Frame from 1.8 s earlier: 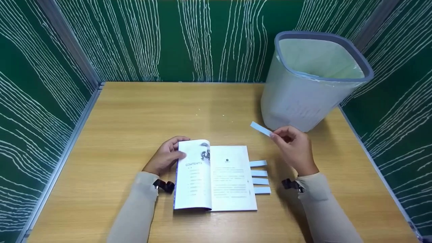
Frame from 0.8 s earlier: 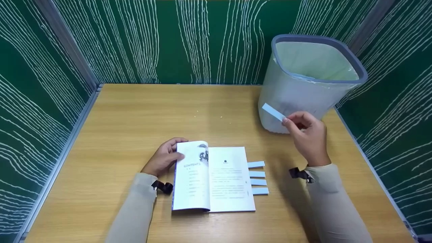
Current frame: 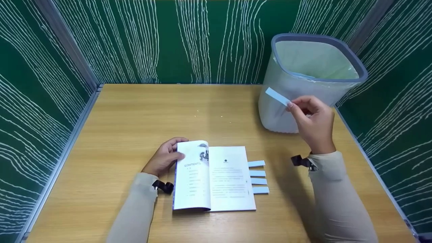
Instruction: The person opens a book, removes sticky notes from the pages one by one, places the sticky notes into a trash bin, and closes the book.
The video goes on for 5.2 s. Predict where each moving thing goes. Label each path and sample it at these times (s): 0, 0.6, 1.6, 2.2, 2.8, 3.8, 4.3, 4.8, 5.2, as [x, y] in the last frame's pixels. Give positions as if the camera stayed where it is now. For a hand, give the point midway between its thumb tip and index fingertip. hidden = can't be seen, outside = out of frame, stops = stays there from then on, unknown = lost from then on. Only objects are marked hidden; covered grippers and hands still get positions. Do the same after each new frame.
light blue sticky note strip: [278, 97] [286, 86] [296, 73] [300, 68] [308, 62] [311, 63] [313, 66] hidden hidden
right hand: [299, 102] [306, 91] [315, 79] [319, 75] [326, 68] stops

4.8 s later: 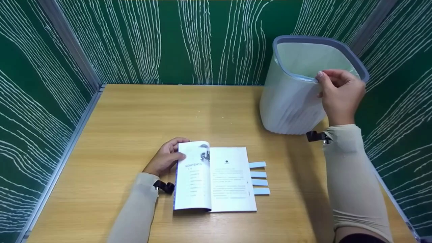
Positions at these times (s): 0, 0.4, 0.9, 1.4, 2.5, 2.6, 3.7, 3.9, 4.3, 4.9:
right hand: [329, 71] [329, 71] [322, 78] [307, 94] [278, 130] [276, 132] [261, 159] [261, 160] [260, 159] [255, 160]

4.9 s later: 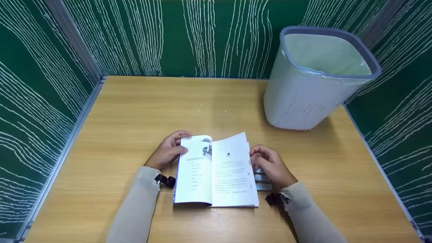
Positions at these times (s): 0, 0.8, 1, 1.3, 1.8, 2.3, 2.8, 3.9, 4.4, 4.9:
green square sticky note: hidden [226, 183] [226, 183] [226, 183] [226, 183] [226, 182] [226, 175] [227, 170] [230, 165] [233, 162]
right hand: [258, 155] [226, 184] [223, 185] [219, 186] [223, 183] [226, 180] [233, 176] [243, 168] [246, 164] [248, 161]

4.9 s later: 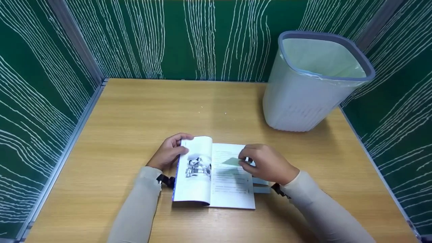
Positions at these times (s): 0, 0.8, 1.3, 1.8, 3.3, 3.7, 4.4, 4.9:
green square sticky note: [234, 162] [241, 146] [248, 133] [259, 121] [290, 78] [305, 67] [318, 57] [326, 57]
right hand: [248, 161] [257, 146] [263, 133] [274, 121] [310, 79] [323, 72] [336, 58] [339, 60]

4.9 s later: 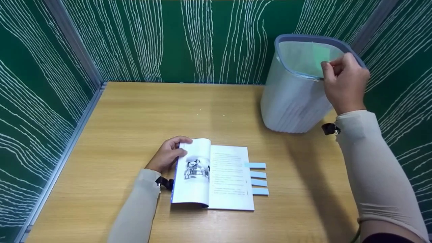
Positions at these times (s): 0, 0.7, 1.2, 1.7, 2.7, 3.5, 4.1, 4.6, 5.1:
green square sticky note: [321, 59] [312, 64] [311, 64] hidden hidden hidden hidden hidden hidden
right hand: [334, 62] [327, 65] [327, 66] [327, 65] [324, 76] [281, 132] [268, 152] [262, 159] [261, 163]

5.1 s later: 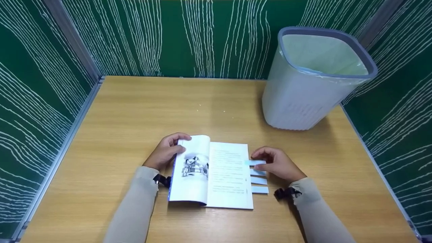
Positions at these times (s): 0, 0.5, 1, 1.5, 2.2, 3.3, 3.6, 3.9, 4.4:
light blue sticky note strip: [255, 163] [255, 162] [254, 162] [253, 161] [253, 159] [258, 155] [258, 155] [258, 152] [259, 146]
right hand: [262, 161] [263, 161] [262, 160] [263, 158] [264, 156] [270, 151] [269, 150] [269, 148] [275, 143]

